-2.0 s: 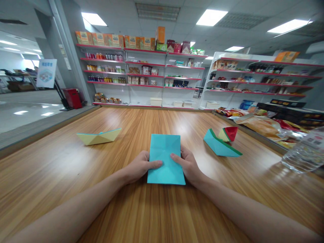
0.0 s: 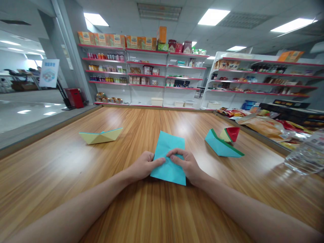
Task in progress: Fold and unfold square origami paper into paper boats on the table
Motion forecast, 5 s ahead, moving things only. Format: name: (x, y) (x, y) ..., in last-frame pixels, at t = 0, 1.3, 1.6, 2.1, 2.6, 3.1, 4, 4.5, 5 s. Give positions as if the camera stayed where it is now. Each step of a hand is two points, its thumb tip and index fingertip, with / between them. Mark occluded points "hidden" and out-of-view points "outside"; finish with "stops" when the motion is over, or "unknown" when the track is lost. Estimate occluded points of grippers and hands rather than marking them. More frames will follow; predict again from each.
turquoise origami paper: (169, 159) (162, 158) (158, 151) (159, 149) (162, 155) (161, 152) (160, 145) (166, 148) (163, 162)
left hand: (166, 160)/(161, 170) (152, 143)/(155, 148) (149, 141)/(151, 141) (154, 151)/(154, 147) (157, 148)/(161, 151) (159, 155)/(161, 151) (160, 157)/(162, 151) (161, 157)/(169, 156) (162, 163)/(156, 177)
right hand: (170, 157)/(167, 159) (166, 162)/(163, 164) (167, 159)/(165, 165) (170, 155)/(167, 150) (175, 156)/(166, 149) (170, 165)/(157, 159) (171, 153)/(169, 152) (171, 151)/(175, 142) (175, 147)/(172, 148)

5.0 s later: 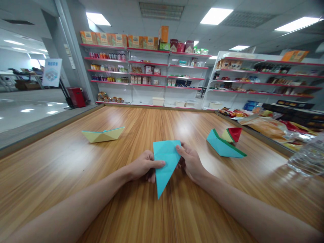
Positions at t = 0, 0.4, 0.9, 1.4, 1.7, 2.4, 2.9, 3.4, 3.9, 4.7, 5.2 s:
turquoise origami paper: (166, 161) (164, 153) (160, 143) (164, 158) (169, 152) (170, 149) (171, 149) (168, 151) (167, 145) (168, 182) (173, 189)
left hand: (165, 162)/(159, 176) (164, 156)/(158, 170) (161, 150)/(158, 163) (163, 163)/(155, 172) (165, 155)/(165, 153) (169, 164)/(169, 150) (169, 163)/(173, 154) (165, 156)/(170, 162) (161, 153)/(162, 163) (164, 166)/(170, 157) (152, 177)/(169, 169)
right hand: (177, 146)/(174, 147) (171, 152)/(171, 168) (163, 171)/(169, 182) (174, 153)/(178, 170) (180, 146)/(182, 160) (184, 143)/(180, 158) (173, 151)/(172, 157) (174, 151)/(171, 157) (177, 148)/(177, 159) (172, 160)/(168, 157) (173, 164)/(170, 161)

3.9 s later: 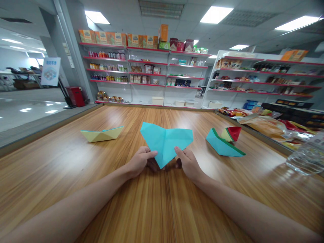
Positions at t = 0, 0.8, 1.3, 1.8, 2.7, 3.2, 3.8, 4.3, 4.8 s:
turquoise origami paper: (166, 144) (166, 181) (172, 188) (165, 173) (161, 156) (166, 157) (166, 160) (167, 167) (163, 182)
left hand: (160, 152)/(161, 162) (162, 165)/(169, 156) (150, 176)/(168, 168) (161, 158)/(163, 154) (157, 146)/(157, 143) (160, 151)/(162, 146) (162, 153)/(163, 150) (159, 152)/(160, 148) (160, 166)/(159, 167)
right hand: (175, 147)/(176, 158) (171, 159)/(167, 156) (172, 163)/(168, 160) (168, 166)/(165, 157) (167, 159)/(167, 161) (170, 153)/(168, 149) (170, 154)/(168, 149) (167, 161)/(164, 153) (172, 151)/(170, 153)

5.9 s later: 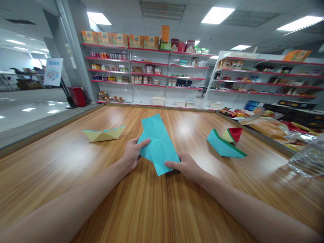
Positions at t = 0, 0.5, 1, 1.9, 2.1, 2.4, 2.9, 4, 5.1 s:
turquoise origami paper: (158, 144) (167, 163) (165, 184) (168, 159) (169, 158) (170, 160) (168, 158) (173, 192) (173, 157)
left hand: (151, 140)/(151, 139) (159, 153)/(159, 152) (163, 168)/(161, 170) (160, 150)/(155, 139) (161, 150)/(154, 135) (162, 152)/(161, 148) (164, 154)/(169, 152) (161, 147)/(157, 161) (166, 161)/(156, 171)
right hand: (165, 164)/(168, 168) (168, 162)/(165, 160) (179, 145)/(175, 153) (172, 154)/(168, 156) (173, 153)/(169, 155) (177, 149)/(174, 159) (172, 152)/(172, 168) (169, 174)/(167, 179) (178, 147)/(177, 152)

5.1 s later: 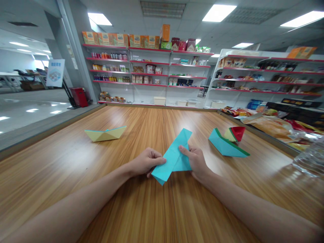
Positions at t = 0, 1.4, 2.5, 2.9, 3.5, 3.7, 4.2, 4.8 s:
turquoise origami paper: (175, 157) (162, 153) (169, 159) (169, 159) (168, 159) (168, 158) (169, 156) (169, 154)
left hand: (168, 160)/(157, 171) (160, 146)/(160, 151) (167, 157)/(165, 154) (167, 157)/(168, 145) (166, 156)/(168, 144) (165, 155)/(168, 144) (163, 152)/(166, 141) (160, 150)/(163, 138)
right hand: (180, 146)/(178, 151) (178, 148)/(175, 147) (167, 162)/(164, 157) (168, 162)/(164, 154) (171, 160)/(168, 147) (172, 158)/(168, 144) (175, 152)/(169, 143) (178, 151)/(173, 143)

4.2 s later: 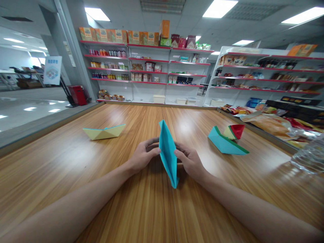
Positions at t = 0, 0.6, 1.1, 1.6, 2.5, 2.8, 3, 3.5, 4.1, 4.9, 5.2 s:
turquoise origami paper: (168, 154) (168, 152) (170, 157) (171, 156) (164, 161) (164, 162) (163, 162) (163, 166) (171, 154) (170, 161) (170, 163)
left hand: (162, 150)/(165, 139) (159, 148)/(163, 136) (163, 152)/(167, 140) (158, 153)/(167, 144) (158, 155)/(164, 151) (160, 155)/(160, 152) (161, 155)/(158, 153) (161, 157)/(162, 155) (163, 152)/(164, 136) (168, 159)/(167, 144) (168, 160)/(170, 144)
right hand: (175, 150)/(168, 141) (178, 149)/(173, 141) (173, 153)/(168, 148) (176, 153)/(171, 153) (175, 157)/(168, 142) (175, 157)/(165, 147) (176, 158)/(165, 151) (170, 162)/(162, 161) (176, 148)/(178, 144) (181, 143)/(176, 151) (172, 152)/(171, 158)

